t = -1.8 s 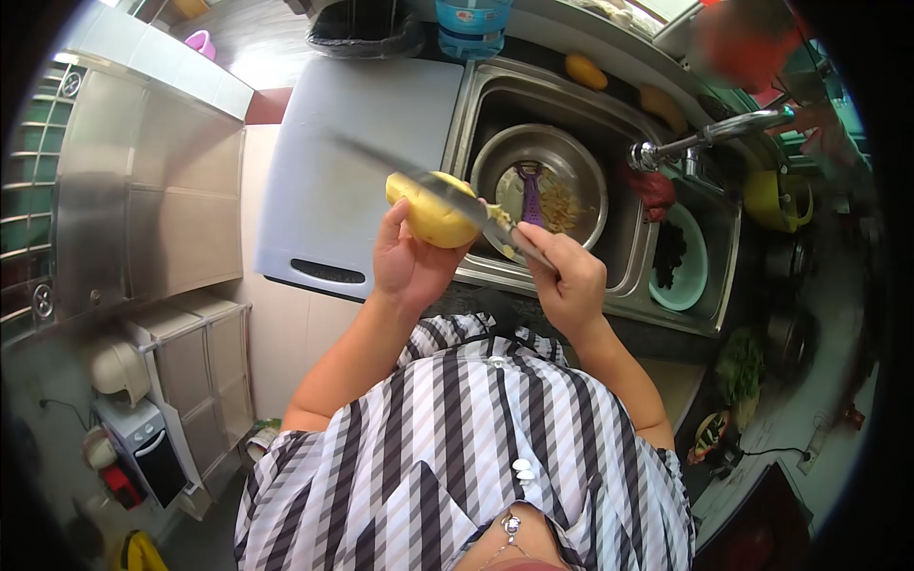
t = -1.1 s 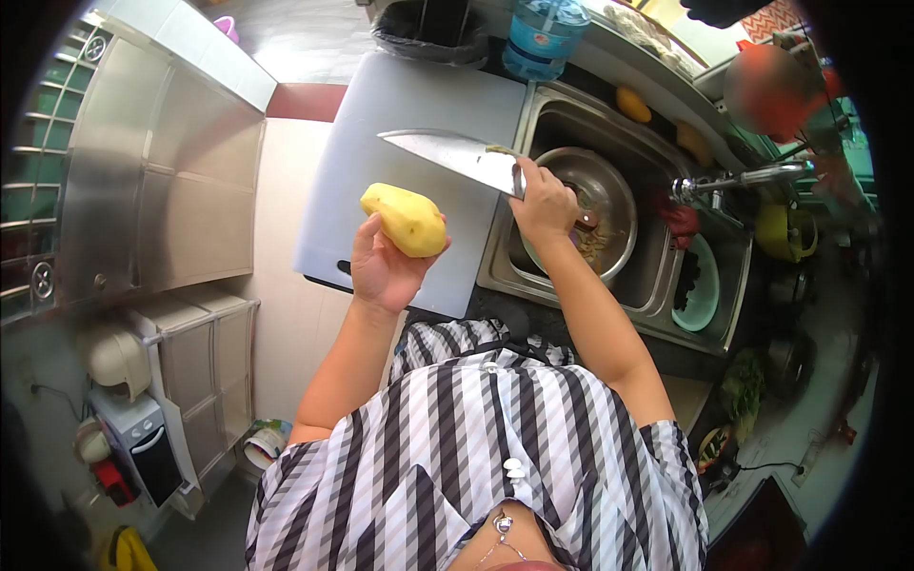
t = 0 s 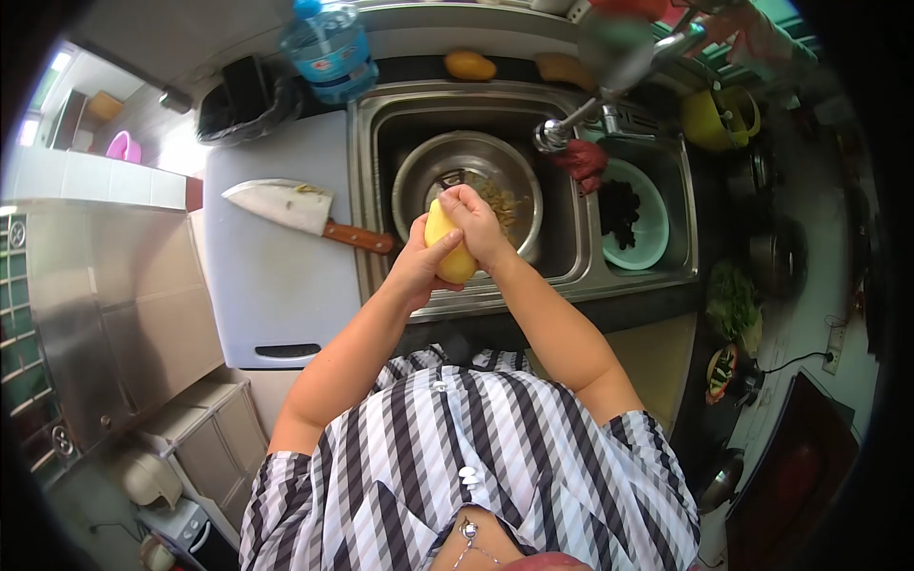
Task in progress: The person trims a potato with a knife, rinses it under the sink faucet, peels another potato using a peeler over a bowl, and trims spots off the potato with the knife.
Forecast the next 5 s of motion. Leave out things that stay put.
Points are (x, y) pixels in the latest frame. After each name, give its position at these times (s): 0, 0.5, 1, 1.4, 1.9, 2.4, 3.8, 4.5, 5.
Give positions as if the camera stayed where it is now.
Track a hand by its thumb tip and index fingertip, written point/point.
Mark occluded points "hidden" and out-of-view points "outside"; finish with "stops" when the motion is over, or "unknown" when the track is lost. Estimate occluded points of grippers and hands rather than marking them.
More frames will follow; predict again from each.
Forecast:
peeled yellow potato: (448, 243) (425, 175) (388, 148) (395, 167) (399, 169) (376, 183) (199, 252) stops
large knife with wooden handle: (304, 213) (304, 213) (304, 213) (304, 213) (304, 213) (304, 213) (266, 216) (318, 217) (380, 213)
chrome faucet lever: (611, 123) (553, 95) (540, 95) (540, 95) (540, 95) (531, 98) hidden hidden hidden
left hand: (456, 225)/(445, 214) (402, 148)/(432, 156) (365, 126)/(384, 128) (377, 142)/(397, 133) (404, 149)/(424, 148) (369, 161)/(398, 161) (216, 239)/(206, 245) (253, 274)/(237, 271) (404, 267)/(405, 255)
right hand: (441, 197)/(441, 198) (562, 113)/(578, 91) (400, 110)/(388, 121) (397, 137)/(394, 140) (417, 155)/(419, 137) (546, 121)/(544, 126) (297, 266)/(289, 222) (375, 291)/(367, 246) (336, 273)/(335, 213)

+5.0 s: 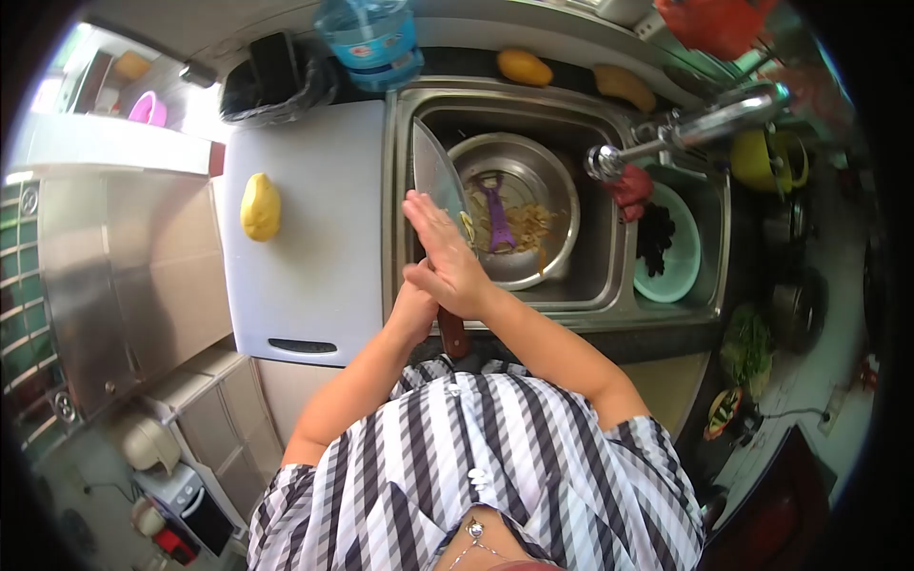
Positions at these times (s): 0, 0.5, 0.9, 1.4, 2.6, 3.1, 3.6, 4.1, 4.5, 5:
large knife with wooden handle: (443, 214) (364, 225) (328, 238) (296, 234) stops
golden-skinned potato: (524, 67) (524, 67) (533, 60) (439, 272) (433, 263) (429, 274) (426, 270) (446, 261) (449, 259) (447, 266)
purple vegetable peeler: (496, 216) (496, 216) (496, 216) (496, 216) (486, 218) (489, 217) (514, 219) (488, 214) (480, 200) (477, 208)
left hand: (454, 271)/(454, 257) (373, 274)/(370, 264) (324, 279)/(318, 270) (417, 247)/(443, 241) (413, 253)/(425, 239) (419, 262)/(421, 248) (412, 253)/(421, 244) (422, 240)/(443, 228) (424, 235)/(445, 227) (423, 231)/(458, 230)
right hand: (406, 273)/(408, 210) (502, 223)/(513, 200) (516, 74)/(537, 45) (446, 277)/(436, 233) (480, 223)/(481, 221) (496, 237)/(495, 224) (515, 222)/(510, 209) (474, 224)/(477, 204) (449, 222)/(466, 203) (443, 221)/(465, 213)

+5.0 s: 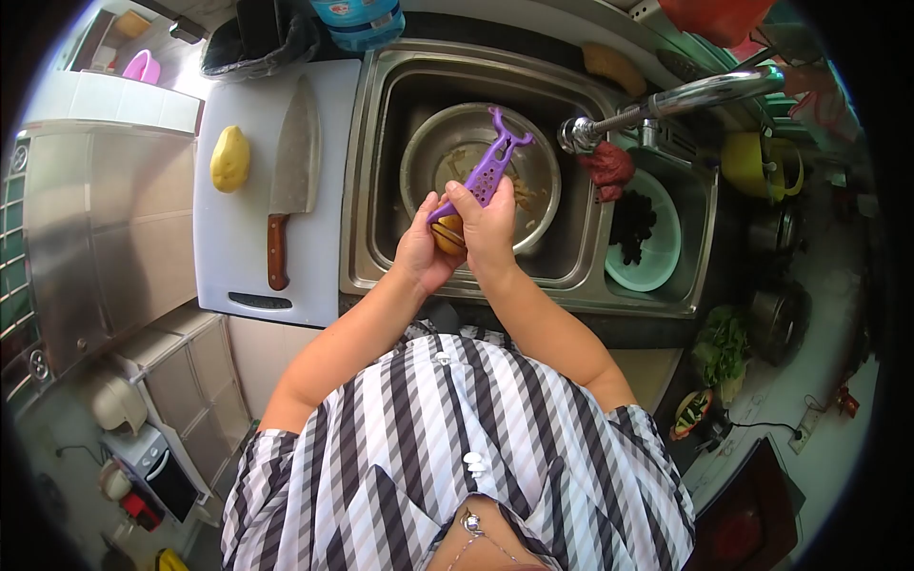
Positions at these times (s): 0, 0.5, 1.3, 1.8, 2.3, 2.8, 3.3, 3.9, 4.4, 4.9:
purple vegetable peeler: (486, 176) (530, 153) (503, 162) (490, 166) (534, 153) (493, 167) (533, 158) (499, 170) (525, 165) (492, 172)
left hand: (427, 192)/(463, 196) (422, 205)/(456, 205) (442, 201)/(471, 207) (435, 199)/(462, 200) (431, 194)/(468, 201) (439, 197)/(464, 205) (432, 192)/(457, 202) (444, 200)/(472, 217) (437, 193)/(456, 200) (439, 198)/(461, 210)
right hand: (452, 184)/(474, 179) (507, 174)/(531, 170) (477, 158)/(491, 159) (461, 165)/(474, 168) (509, 158)/(531, 159) (459, 177)/(478, 174) (507, 157)/(523, 157) (484, 161)/(490, 165) (499, 164)/(510, 161) (464, 179)/(478, 174)

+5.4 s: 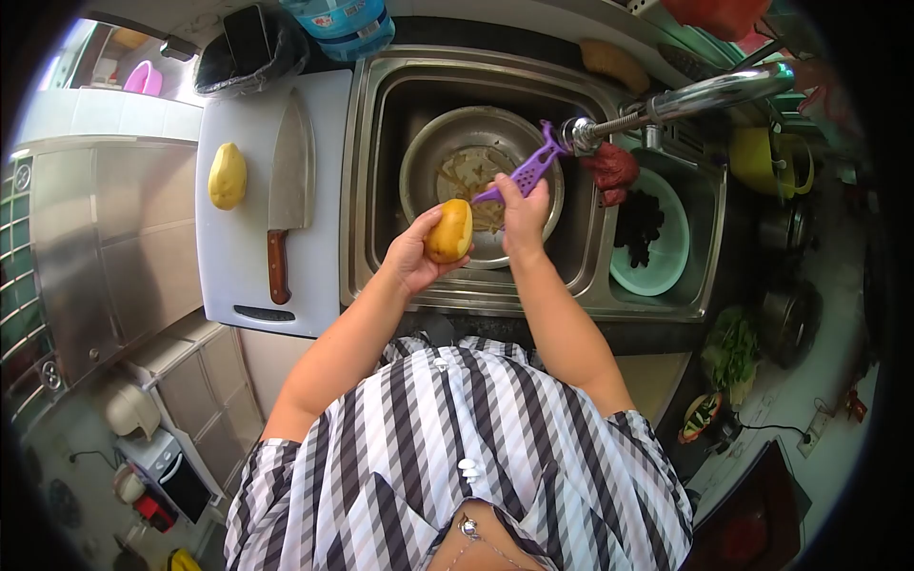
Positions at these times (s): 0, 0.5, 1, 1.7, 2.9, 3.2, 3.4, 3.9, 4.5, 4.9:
golden-skinned potato: (450, 231) (452, 241) (449, 237) (440, 236) (449, 241) (459, 258) (453, 241) (448, 241) (448, 236) (453, 242)
purple vegetable peeler: (527, 173) (490, 179) (524, 169) (476, 192) (485, 183) (523, 171) (529, 173) (481, 183) (518, 169) (489, 181)
left hand: (435, 205)/(451, 208) (435, 211)/(458, 220) (437, 221)/(458, 221) (421, 209)/(452, 215) (432, 211)/(464, 218) (443, 226)/(483, 237) (432, 217)/(470, 223) (434, 206)/(469, 214) (425, 210)/(462, 226) (436, 210)/(467, 222)
right hand: (499, 176)/(512, 175) (458, 190)/(473, 183) (500, 169)/(509, 169) (445, 213)/(459, 200) (460, 189)/(469, 187) (507, 166)/(512, 170) (506, 174)/(515, 176) (461, 189)/(466, 189) (493, 169)/(505, 171) (468, 183)/(473, 183)

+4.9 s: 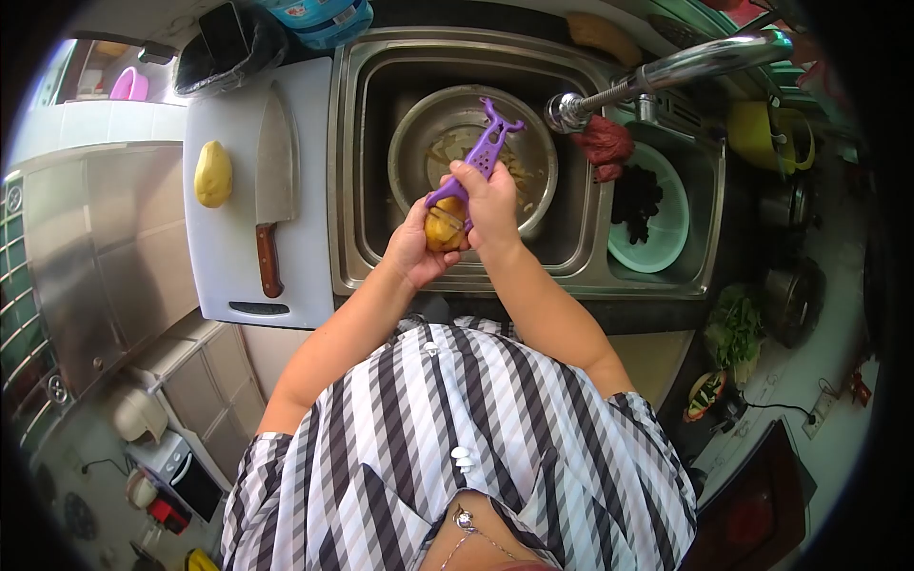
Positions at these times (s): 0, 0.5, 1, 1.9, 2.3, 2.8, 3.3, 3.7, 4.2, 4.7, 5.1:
purple vegetable peeler: (480, 160) (514, 143) (468, 167) (475, 173) (532, 146) (470, 173) (534, 143) (469, 175) (509, 158) (490, 167) (495, 165)
left hand: (427, 192)/(459, 202) (418, 196)/(452, 206) (429, 195)/(457, 216) (427, 203)/(452, 211) (434, 223)/(468, 225) (432, 208)/(459, 216) (436, 219)/(464, 217) (425, 203)/(450, 207) (437, 212)/(460, 208) (433, 218)/(457, 213) (424, 212)/(452, 201)
right hand: (457, 162)/(462, 162) (489, 142)/(500, 142) (446, 175)/(453, 175) (450, 184)/(461, 180) (514, 146)/(524, 147) (446, 191)/(456, 179) (514, 145)/(524, 146) (443, 195)/(456, 184) (496, 150)/(496, 151) (478, 157)/(478, 160) (474, 172)/(480, 167)

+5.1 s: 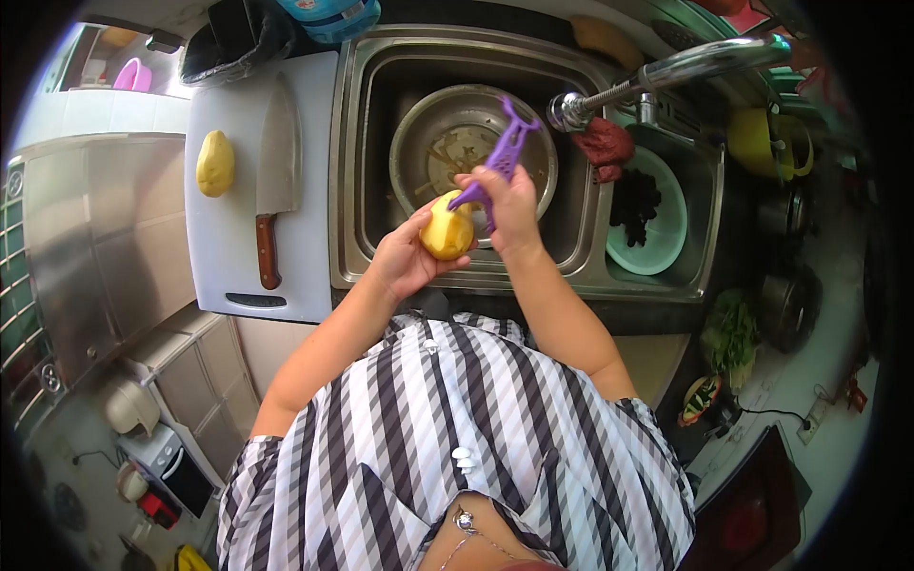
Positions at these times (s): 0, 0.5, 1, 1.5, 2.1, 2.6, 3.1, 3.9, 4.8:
purple vegetable peeler: (498, 163) (488, 165) (500, 159) (533, 164) (498, 164) (501, 163) (484, 155) (477, 165) (506, 170)
left hand: (426, 207)/(454, 198) (431, 212)/(456, 201) (427, 205)/(452, 202) (420, 217)/(447, 198) (447, 229)/(461, 179) (459, 243)/(456, 188) (454, 259)/(456, 207) (464, 265)/(460, 203) (466, 271)/(466, 212)
right hand: (478, 169)/(483, 164) (472, 158)/(475, 161) (473, 170)/(483, 164) (528, 151)/(526, 153) (500, 162)/(492, 162) (472, 177)/(486, 166) (470, 161)/(472, 161) (462, 166)/(464, 167) (497, 157)/(495, 160)

